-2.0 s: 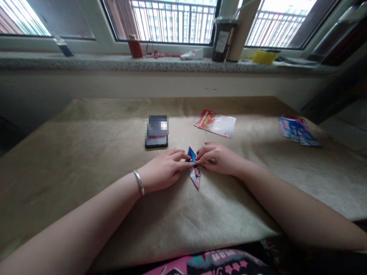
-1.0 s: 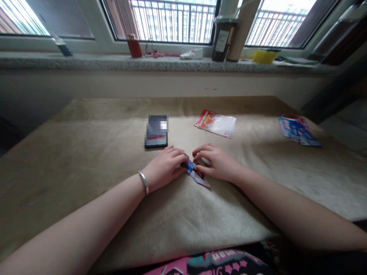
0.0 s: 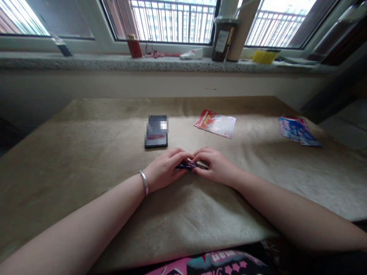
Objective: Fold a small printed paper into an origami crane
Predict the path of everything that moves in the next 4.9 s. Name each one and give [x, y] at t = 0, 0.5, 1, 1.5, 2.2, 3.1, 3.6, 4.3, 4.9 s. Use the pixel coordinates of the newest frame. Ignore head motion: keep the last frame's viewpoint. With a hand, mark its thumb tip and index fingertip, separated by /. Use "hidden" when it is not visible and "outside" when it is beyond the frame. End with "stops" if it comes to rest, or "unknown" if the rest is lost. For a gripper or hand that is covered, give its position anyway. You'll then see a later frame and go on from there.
small folded printed origami paper: [191, 166] [190, 165] [190, 163] [191, 164] [192, 166] [191, 166] [191, 164] [191, 163] [190, 158]
left hand: [186, 168]/[193, 159] [184, 166]/[190, 159] [183, 165]/[188, 163] [185, 164]/[187, 167] [187, 167]/[190, 169] [184, 166]/[188, 165] stops

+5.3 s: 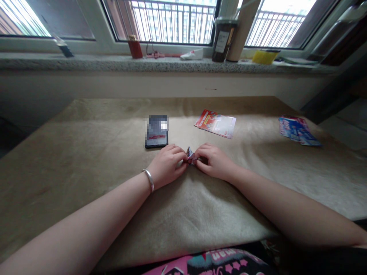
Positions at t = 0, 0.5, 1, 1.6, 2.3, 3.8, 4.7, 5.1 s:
left hand: [187, 163]/[187, 164] [187, 160]/[186, 164] [187, 160]/[185, 162] [186, 161]/[183, 162] [188, 161]/[186, 160] [181, 169]/[192, 166] [173, 166]/[190, 164] [178, 166]/[190, 165]

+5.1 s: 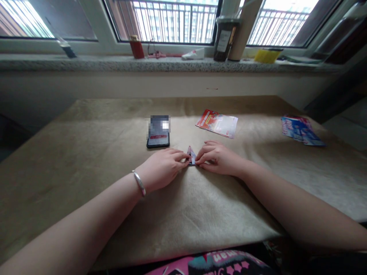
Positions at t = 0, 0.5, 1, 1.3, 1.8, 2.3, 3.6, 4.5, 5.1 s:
left hand: [180, 165]/[192, 165] [180, 165]/[192, 163] [189, 168]/[192, 166] [190, 167]/[188, 166] [189, 165]/[188, 164] [186, 162]/[188, 162] [191, 165]/[186, 167] [183, 160]/[186, 163] [186, 160]/[187, 163]
right hand: [200, 165]/[197, 167] [199, 162]/[197, 163] [199, 163]/[197, 162] [196, 166]/[196, 165] [197, 163]/[196, 164] [196, 161]/[195, 159] [195, 163]/[198, 166] [197, 164]/[195, 160] [198, 163]/[196, 162]

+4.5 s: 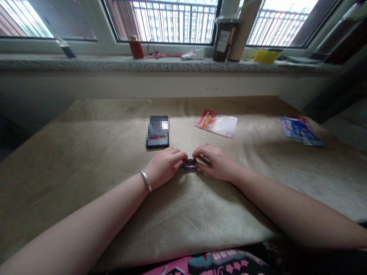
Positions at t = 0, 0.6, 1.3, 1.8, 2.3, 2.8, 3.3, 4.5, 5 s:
small folded printed origami paper: [190, 163] [188, 164] [192, 163] [192, 163] [192, 164] [190, 163] [191, 163] [192, 158] [191, 155]
left hand: [182, 161]/[185, 164] [185, 161]/[186, 164] [186, 164]/[188, 164] [188, 166]/[188, 167] [188, 167]/[188, 168] [188, 167]/[187, 164] [189, 164]/[186, 164] [184, 156]/[182, 160] [187, 157]/[184, 156]
right hand: [196, 165]/[194, 161] [197, 163]/[196, 163] [196, 163]/[197, 164] [196, 164]/[196, 166] [198, 168]/[196, 166] [198, 163]/[198, 164] [195, 165]/[196, 163] [200, 158]/[200, 160] [198, 156]/[198, 157]

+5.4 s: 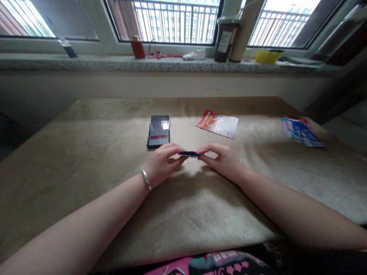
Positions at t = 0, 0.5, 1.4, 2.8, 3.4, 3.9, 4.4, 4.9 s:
small folded printed origami paper: [191, 154] [189, 156] [191, 155] [188, 159] [192, 158] [190, 155] [191, 160] [195, 167]
left hand: [187, 156]/[189, 155] [188, 159]/[188, 161] [190, 161]/[189, 163] [186, 153]/[186, 162] [191, 161]/[193, 149] [190, 157]/[188, 146] [191, 159]/[188, 153] [193, 165]/[188, 160]
right hand: [199, 157]/[197, 156] [197, 160]/[197, 162] [196, 162]/[198, 164] [194, 164]/[197, 166] [195, 161]/[193, 165] [195, 161]/[197, 163] [198, 160]/[196, 159] [197, 163]/[196, 158]

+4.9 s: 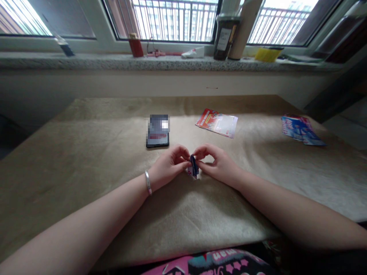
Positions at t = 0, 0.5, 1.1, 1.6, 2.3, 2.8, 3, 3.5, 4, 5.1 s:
small folded printed origami paper: [194, 167] [193, 166] [193, 166] [193, 166] [193, 166] [192, 165] [191, 166] [191, 163] [187, 161] [185, 158]
left hand: [192, 165]/[187, 159] [193, 165]/[189, 158] [193, 165]/[191, 159] [194, 165]/[195, 162] [195, 166]/[194, 167] [194, 164]/[192, 165] [195, 164]/[192, 164] [197, 163]/[194, 165] [195, 162]/[188, 165] [195, 158]/[190, 160]

